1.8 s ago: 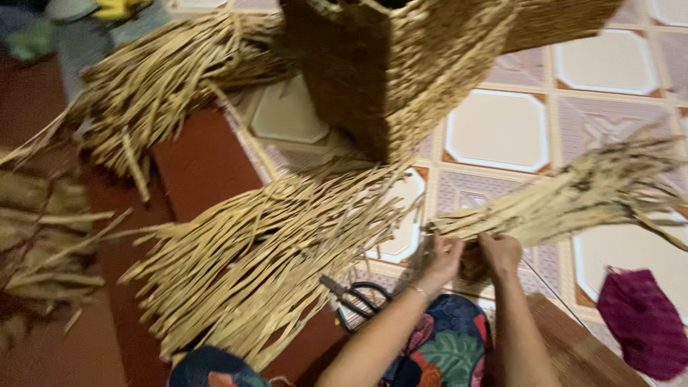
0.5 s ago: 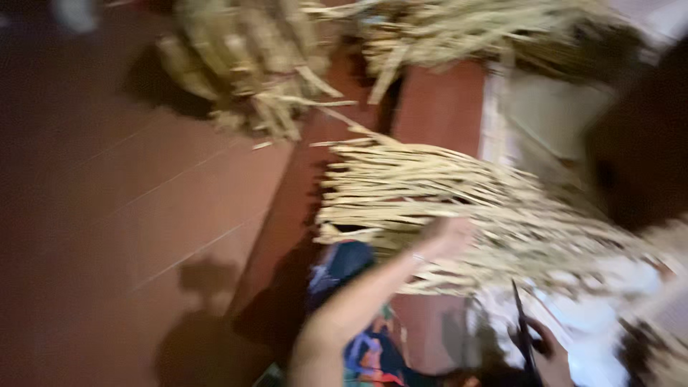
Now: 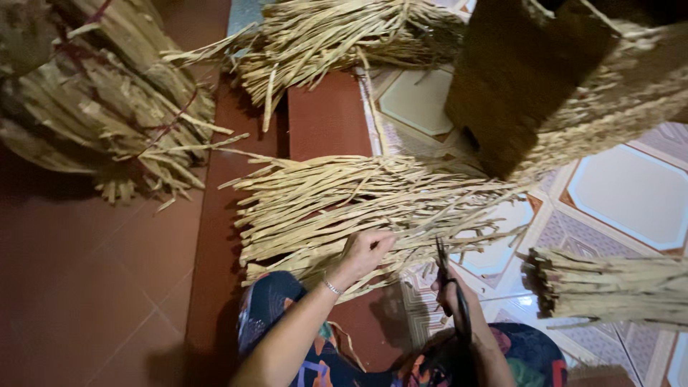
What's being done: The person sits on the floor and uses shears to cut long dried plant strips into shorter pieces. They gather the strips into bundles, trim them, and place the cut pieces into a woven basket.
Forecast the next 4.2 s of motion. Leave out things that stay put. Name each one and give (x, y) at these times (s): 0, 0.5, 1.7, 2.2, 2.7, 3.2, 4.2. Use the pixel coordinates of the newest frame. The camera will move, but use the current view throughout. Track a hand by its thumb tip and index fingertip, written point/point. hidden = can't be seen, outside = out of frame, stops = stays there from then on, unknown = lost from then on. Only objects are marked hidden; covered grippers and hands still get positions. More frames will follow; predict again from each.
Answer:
black shears: (453, 292) (454, 290) (491, 295) (525, 278) (518, 292) (450, 269) (510, 290)
handful of dried plant strips: (414, 228) (417, 238) (427, 213) (410, 249) (407, 212) (394, 213) (422, 220)
left hand: (392, 239)/(395, 236) (405, 250)/(405, 248) (395, 237)/(395, 233) (383, 260)/(387, 261) (380, 236)/(384, 235) (367, 236)/(371, 235) (408, 246)/(407, 236)
right hand: (449, 277)/(436, 269) (453, 290)/(450, 276) (493, 279)/(479, 270) (522, 261)/(515, 245) (531, 270)/(500, 266) (465, 245)/(433, 251) (532, 270)/(496, 267)

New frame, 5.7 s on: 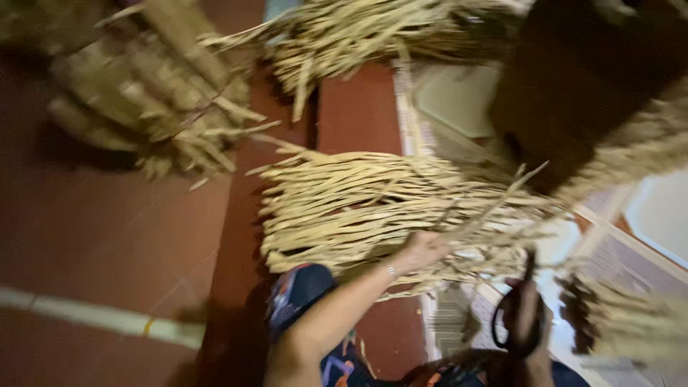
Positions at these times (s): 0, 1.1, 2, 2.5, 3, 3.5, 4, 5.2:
black shears: (521, 307) (495, 299) (497, 304) (529, 304) (500, 299) (500, 297) (514, 299) (524, 286)
handful of dried plant strips: (473, 223) (457, 219) (454, 221) (445, 227) (447, 220) (451, 231) (445, 223) (437, 222)
left hand: (451, 249)/(441, 250) (442, 251)/(440, 253) (439, 249)/(438, 251) (430, 249)/(430, 238) (433, 245)/(432, 245) (439, 258)/(441, 248) (434, 249)/(435, 243) (430, 247)/(427, 251)
right hand: (533, 284)/(509, 286) (490, 284)/(480, 273) (508, 283)/(482, 281) (551, 281)/(514, 278) (497, 282)/(487, 281) (494, 277)/(497, 267) (517, 278)/(499, 277) (529, 266)/(507, 270)

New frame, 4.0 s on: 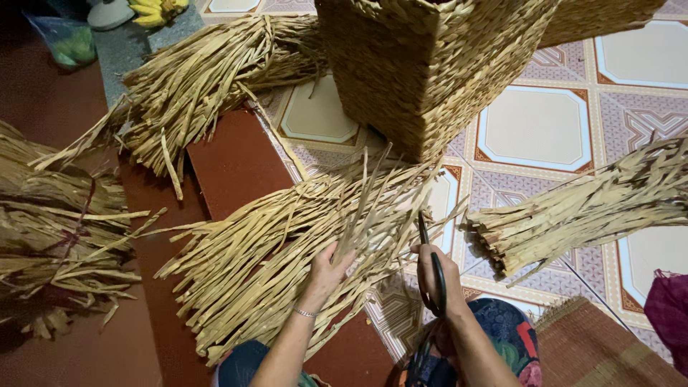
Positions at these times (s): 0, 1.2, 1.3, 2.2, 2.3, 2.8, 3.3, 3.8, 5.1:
black shears: (430, 267) (435, 251) (439, 251) (470, 247) (478, 249) (461, 252) (411, 277) (418, 277) (430, 270)
handful of dried plant strips: (353, 226) (344, 229) (346, 227) (352, 228) (360, 226) (358, 231) (337, 238) (339, 232) (330, 234)
left hand: (352, 254)/(352, 248) (347, 255)/(348, 258) (347, 255)/(350, 258) (357, 259)/(352, 248) (362, 263)/(353, 253) (358, 261)/(357, 253) (349, 264)/(349, 258) (347, 260)/(343, 251) (341, 259)/(339, 253)
right hand: (424, 248)/(413, 253) (430, 232)/(419, 243) (431, 233)/(428, 238) (482, 226)/(454, 229) (496, 224)/(463, 227) (467, 229)/(443, 233) (397, 268)/(401, 258) (403, 269)/(399, 261) (410, 255)/(414, 260)

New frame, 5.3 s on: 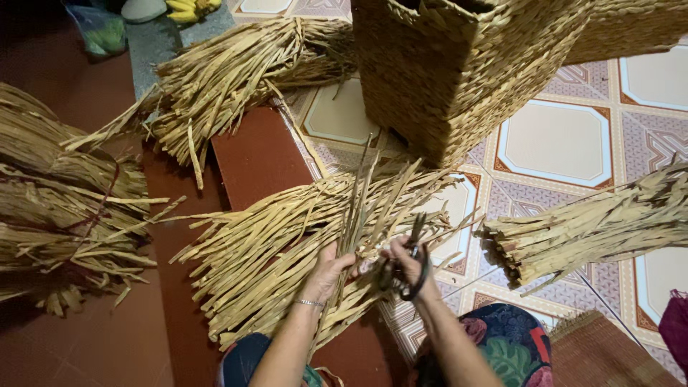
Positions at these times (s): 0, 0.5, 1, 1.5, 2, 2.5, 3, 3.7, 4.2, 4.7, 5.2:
black shears: (409, 261) (479, 250) (439, 272) (422, 295) (413, 307) (411, 305) (411, 302) (408, 330) (409, 322) (431, 314) (437, 313)
handful of dried plant strips: (350, 231) (344, 229) (332, 223) (351, 235) (353, 234) (353, 237) (352, 234) (332, 234) (369, 250) (363, 236) (393, 241)
left hand: (358, 256)/(359, 248) (352, 255)/(348, 251) (342, 253)/(342, 249) (360, 264)/(362, 264) (361, 263)/(361, 267) (362, 267)/(363, 266) (361, 264)/(360, 265) (344, 252)/(345, 251) (375, 283)/(363, 280) (366, 262)/(362, 266) (374, 271)/(377, 260)
right hand: (395, 241)/(396, 246) (455, 235)/(473, 226) (425, 260)/(433, 250) (410, 286)/(404, 273) (399, 295)/(399, 281) (404, 290)/(395, 287) (404, 285)/(395, 289) (398, 311)/(388, 314) (403, 300)/(389, 308) (442, 282)/(414, 291) (451, 284)/(421, 291)

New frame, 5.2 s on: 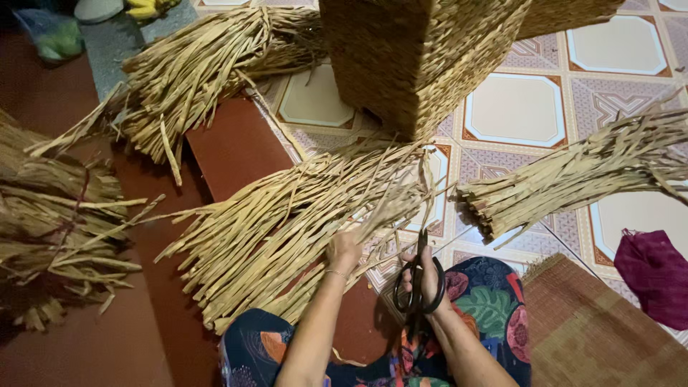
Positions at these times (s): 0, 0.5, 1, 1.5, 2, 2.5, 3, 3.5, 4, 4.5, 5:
black shears: (418, 275) (411, 269) (416, 260) (433, 245) (440, 241) (433, 235) (433, 240) stops
handful of dried plant strips: (372, 217) (328, 202) (314, 208) (301, 223) (301, 223) (344, 212) (361, 220) (339, 219) stops
left hand: (357, 247)/(359, 237) (336, 228)/(335, 225) (330, 233)/(333, 225) (322, 243)/(329, 233) (321, 246)/(328, 237) (359, 249)/(358, 243) (373, 250)/(372, 250) (357, 248)/(358, 248) (356, 243)/(357, 247) (356, 244)/(346, 258) (354, 241)/(346, 253)
right hand: (428, 247)/(402, 258) (410, 248)/(394, 252) (419, 235)/(397, 245) (432, 223)/(418, 241) (439, 219)/(426, 238) (418, 223)/(419, 217) (427, 218)/(420, 217) (419, 228)/(411, 225) (424, 227)/(412, 234) (421, 226)/(413, 234) (428, 223)/(414, 234)

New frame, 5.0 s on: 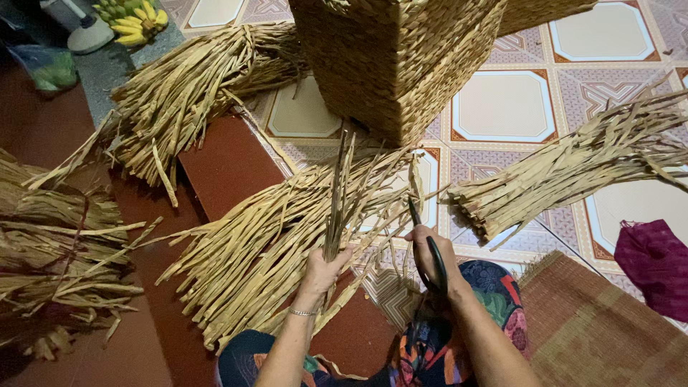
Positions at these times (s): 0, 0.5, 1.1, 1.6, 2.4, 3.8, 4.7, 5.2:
black shears: (427, 249) (444, 242) (414, 255) (410, 260) (424, 252) (448, 246) (425, 260) (420, 253)
handful of dried plant strips: (334, 226) (361, 218) (333, 222) (329, 229) (342, 224) (362, 223) (293, 223) (286, 231)
left hand: (349, 250)/(342, 261) (359, 251)/(354, 240) (346, 248)/(344, 251) (345, 258)/(343, 255) (338, 251)/(334, 249) (364, 251)/(356, 240) (314, 242)/(316, 244) (310, 253)/(312, 249)
right hand: (422, 228)/(409, 239) (451, 215)/(427, 231) (401, 238)/(400, 253) (398, 243)/(392, 253) (423, 225)/(407, 241) (460, 218)/(432, 231) (421, 235)/(406, 244) (418, 227)/(401, 229)

